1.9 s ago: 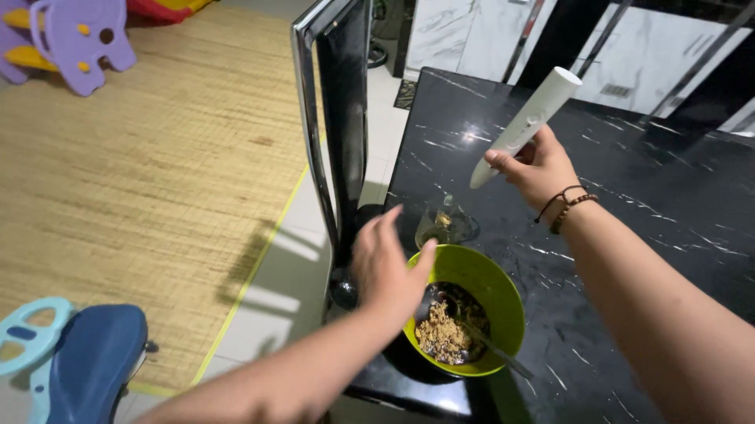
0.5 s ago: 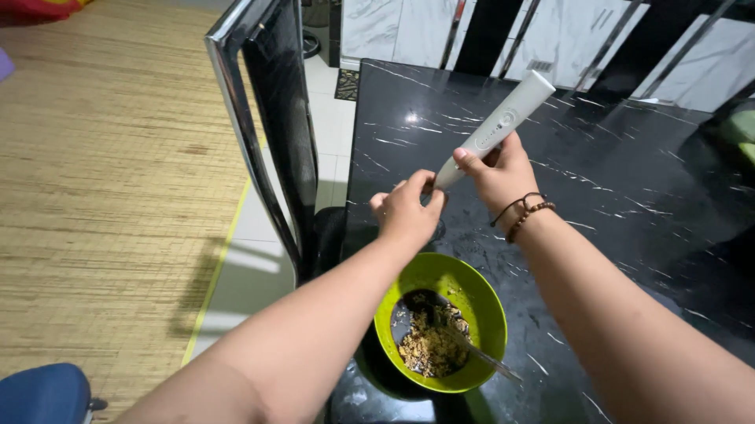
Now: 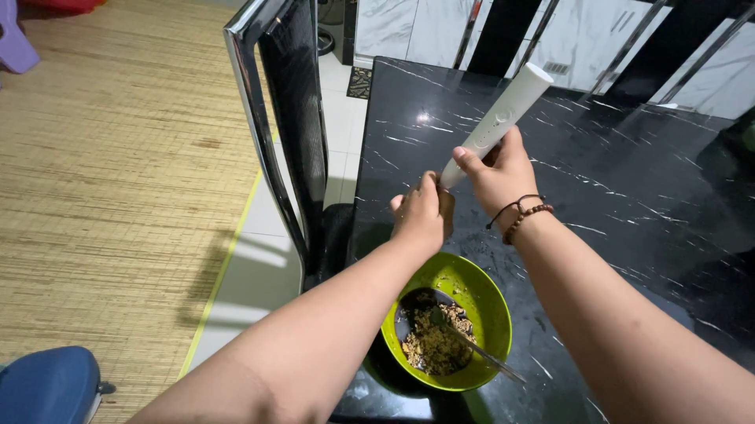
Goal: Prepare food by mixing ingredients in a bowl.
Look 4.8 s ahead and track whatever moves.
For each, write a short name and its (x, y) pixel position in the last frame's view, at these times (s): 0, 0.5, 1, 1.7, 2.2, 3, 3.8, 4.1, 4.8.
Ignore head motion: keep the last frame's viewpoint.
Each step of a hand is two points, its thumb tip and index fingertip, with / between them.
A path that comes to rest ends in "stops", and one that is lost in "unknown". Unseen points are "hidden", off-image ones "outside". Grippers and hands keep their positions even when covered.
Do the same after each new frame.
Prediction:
white handheld electric mixer: (497, 125) (506, 121) (518, 119) (501, 116) (502, 112) (530, 86) (539, 204) (534, 209) (493, 203)
metal whisk attachment with white tip: hidden hidden hidden hidden hidden (433, 168) (409, 199) (407, 205) (407, 225)
left hand: (445, 191)/(441, 182) (448, 187)/(441, 189) (446, 190)/(443, 190) (448, 185)/(443, 186) (444, 179)/(444, 183) (434, 167)/(435, 171) (419, 196)/(413, 187) (418, 208)/(412, 196) (392, 202)/(386, 169)
right hand: (457, 152)/(483, 133) (454, 158)/(486, 137) (458, 160)/(492, 146) (457, 148)/(487, 131) (451, 148)/(483, 131) (479, 108)/(516, 93) (507, 224)/(524, 218) (508, 225)/(518, 226) (509, 193)/(468, 220)

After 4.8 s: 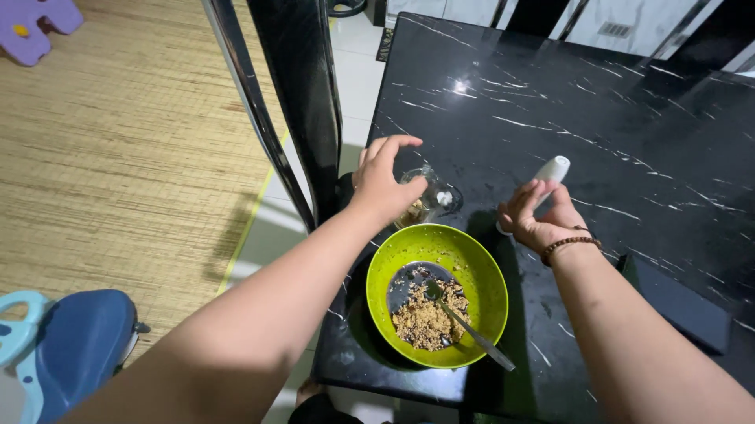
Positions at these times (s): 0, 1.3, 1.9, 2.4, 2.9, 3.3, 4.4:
white handheld electric mixer: (534, 193) (540, 216) stops
green mixing bowl: (436, 296) (437, 293) (443, 296) (387, 267) (413, 149) (412, 126) (414, 125)
metal spoon: (468, 329) (468, 329) (468, 329) (468, 329) (468, 329) (462, 149) (466, 159)
metal whisk attachment with white tip: (436, 205) (436, 205) (442, 206) (445, 206) (451, 206) stops
left hand: (421, 182)/(416, 146) (397, 228)/(381, 213) (392, 254)/(397, 255) (326, 228)/(333, 228) (347, 118)/(353, 137) (355, 87)/(359, 114) (361, 86)/(352, 105)
right hand: (550, 175)/(502, 202) (554, 226)/(509, 221) (450, 208)/(448, 191) (460, 180)/(467, 183) (502, 133)/(521, 128) (480, 156)/(503, 160) (495, 148)/(477, 151)

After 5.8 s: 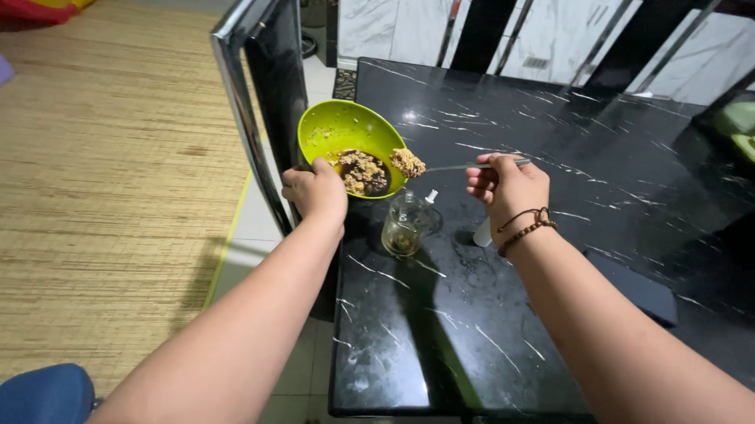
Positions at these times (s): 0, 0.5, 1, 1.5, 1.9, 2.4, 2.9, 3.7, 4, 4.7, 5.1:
green mixing bowl: (353, 150) (356, 148) (362, 150) (365, 153) (374, 152) (368, 152) (363, 148) (363, 149) (363, 148) (363, 154) (362, 156)
metal spoon: (458, 167) (470, 201) (439, 215) (463, 166) (432, 166) (419, 190) (430, 174) (421, 160) (418, 189) (426, 177) (431, 176)
left hand: (315, 162)/(293, 173) (317, 162)/(298, 174) (321, 163)/(303, 175) (323, 162)/(309, 171) (318, 150)/(305, 156) (317, 147)/(303, 155) (312, 153)/(296, 162) (314, 158)/(301, 163) (317, 155)/(299, 159) (316, 163)/(304, 172) (317, 167)/(304, 176)
right hand: (496, 159)/(484, 160) (507, 191)/(494, 192) (450, 223)/(446, 217) (502, 158)/(491, 159) (459, 162)/(450, 159) (445, 175)/(434, 180) (466, 162)/(453, 164) (439, 167)/(433, 158) (438, 178)/(430, 182) (458, 167)/(446, 168) (465, 168)/(452, 168)

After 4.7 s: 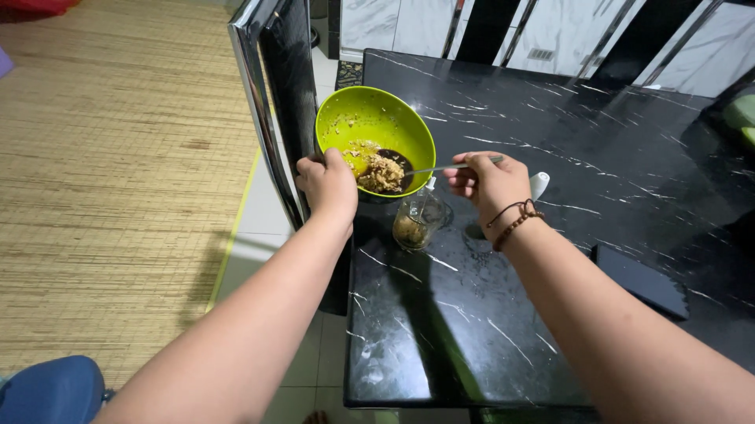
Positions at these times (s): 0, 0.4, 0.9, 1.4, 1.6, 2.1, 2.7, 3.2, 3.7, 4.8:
green mixing bowl: (375, 143) (374, 145) (362, 143) (358, 145) (356, 143) (358, 142) (373, 142) (377, 141) (372, 142) (365, 143)
metal spoon: (438, 168) (443, 167) (466, 175) (469, 187) (478, 190) (476, 188) (431, 149) (420, 187) (443, 169) (450, 193)
right hand: (472, 159)/(459, 159) (478, 159)/(465, 160) (506, 165)/(492, 167) (507, 178)/(493, 178) (516, 183)/(501, 184) (502, 184)/(493, 185) (454, 153)/(447, 147) (445, 177)/(433, 178) (480, 162)/(466, 161) (488, 186)/(474, 185)

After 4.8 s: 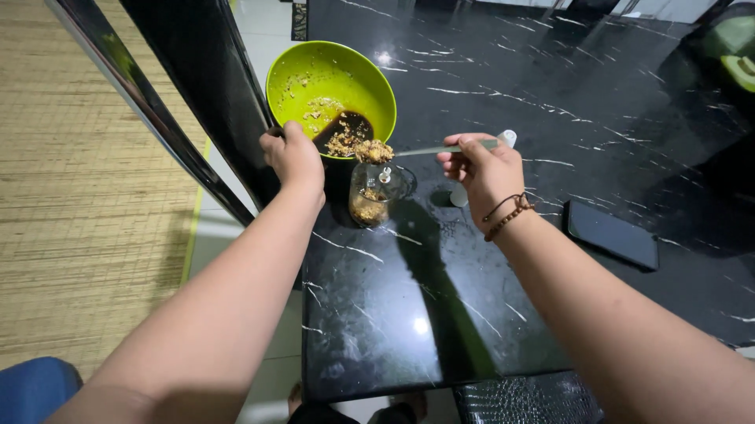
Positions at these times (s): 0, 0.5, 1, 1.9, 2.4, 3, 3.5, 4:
green mixing bowl: (332, 101) (330, 100) (334, 99) (362, 70) (370, 69) (368, 64) (383, 85) (384, 91)
metal spoon: (427, 151) (421, 181) (436, 132) (386, 72) (395, 45) (417, 76) (432, 126) (434, 141)
left hand: (290, 125)/(278, 131) (289, 124)/(277, 128) (289, 124)/(276, 128) (297, 83)/(271, 84) (300, 74)/(294, 70) (299, 70)/(294, 66) (320, 88)/(311, 71) (320, 96)/(314, 73)
right hand: (468, 140)/(452, 140) (442, 178)/(433, 174) (472, 124)/(460, 126) (425, 51)/(418, 47) (442, 46)/(434, 40) (462, 74)/(452, 69) (468, 121)/(458, 119) (465, 141)/(455, 135)

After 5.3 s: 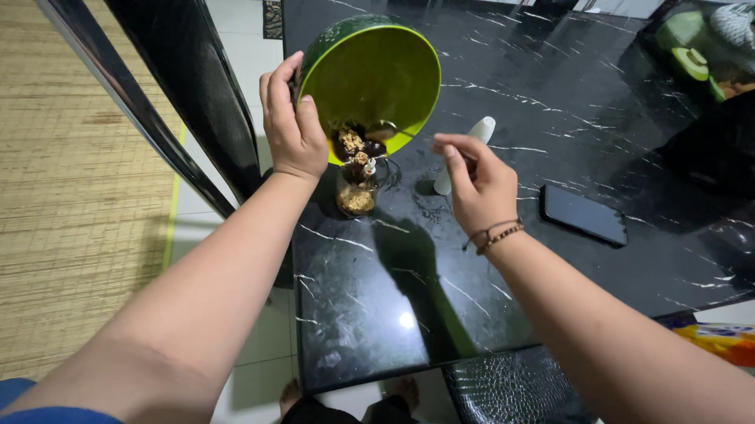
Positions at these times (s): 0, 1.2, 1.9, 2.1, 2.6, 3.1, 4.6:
green mixing bowl: (368, 91) (372, 90) (377, 81) (379, 78) (382, 81) (384, 84) (322, 71)
metal spoon: (413, 135) (432, 106) (440, 102) (428, 123) (419, 140) (423, 149) (430, 106)
left hand: (304, 97)/(298, 58) (312, 100)/(298, 47) (309, 98)/(297, 41) (309, 93)/(300, 34) (320, 94)/(305, 37) (316, 97)/(305, 42) (254, 76)/(271, 92)
right hand: (447, 150)/(438, 140) (455, 122)/(448, 104) (463, 119)/(454, 106) (461, 133)/(450, 123) (458, 146)/(445, 139) (461, 153)/(448, 146) (462, 80)/(454, 85)

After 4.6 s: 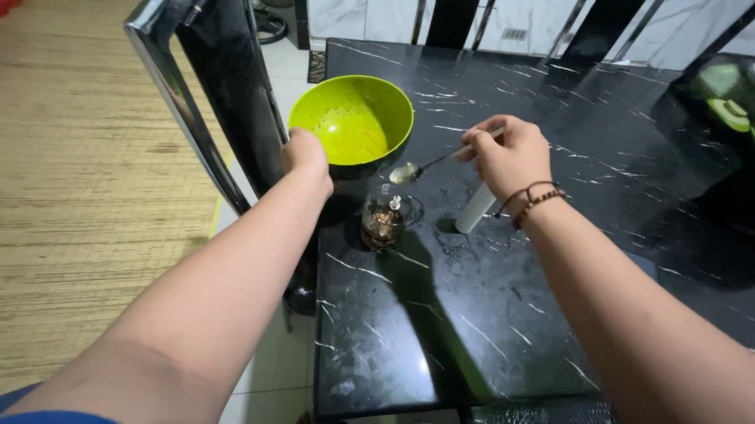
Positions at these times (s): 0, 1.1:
green mixing bowl: (352, 124) (363, 108)
metal spoon: (446, 155) (428, 119)
left hand: (293, 129)/(306, 141) (298, 99)/(312, 114)
right hand: (475, 133)/(468, 137) (445, 99)/(442, 104)

